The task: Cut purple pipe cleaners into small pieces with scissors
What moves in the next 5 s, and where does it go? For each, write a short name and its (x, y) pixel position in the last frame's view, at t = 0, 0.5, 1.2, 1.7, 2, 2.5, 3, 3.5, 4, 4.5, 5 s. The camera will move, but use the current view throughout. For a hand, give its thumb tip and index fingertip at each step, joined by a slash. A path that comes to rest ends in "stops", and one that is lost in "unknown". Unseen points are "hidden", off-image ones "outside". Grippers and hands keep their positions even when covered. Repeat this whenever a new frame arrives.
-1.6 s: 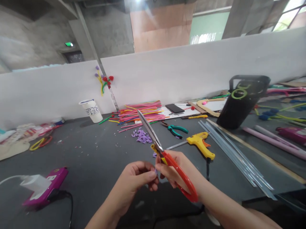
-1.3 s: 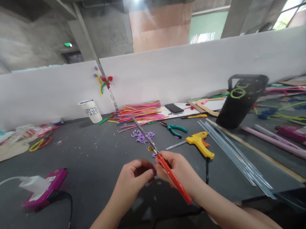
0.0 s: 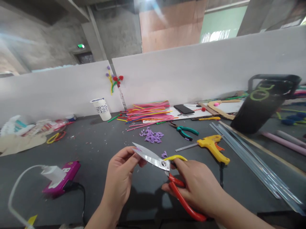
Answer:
scissors with red and yellow handles: (165, 165) (165, 166) (163, 166) (171, 155) (173, 151) (172, 151) (171, 151) (172, 149) (166, 165) stops
small purple pipe cleaner piece: (137, 149) (136, 149) (135, 149) (151, 156) (168, 172) (170, 174) (166, 170) (161, 162) (139, 148) (137, 150) (137, 149)
left hand: (140, 152)/(140, 153) (140, 151)/(141, 153) (139, 151)/(140, 154) (155, 158)/(155, 161) (169, 173)/(170, 176) (170, 174)/(172, 177) (166, 174)/(166, 176) (163, 165)/(162, 166) (141, 152)/(141, 152) (139, 152)/(140, 153) (139, 152)/(138, 152)
right hand: (163, 187)/(174, 173) (163, 186)/(174, 174) (162, 182)/(176, 177) (166, 168)/(171, 173) (165, 164)/(166, 168) (167, 166)/(169, 170) (166, 167)/(169, 167) (167, 163)/(170, 166) (163, 184)/(172, 173) (162, 182)/(172, 174) (162, 181)/(173, 175)

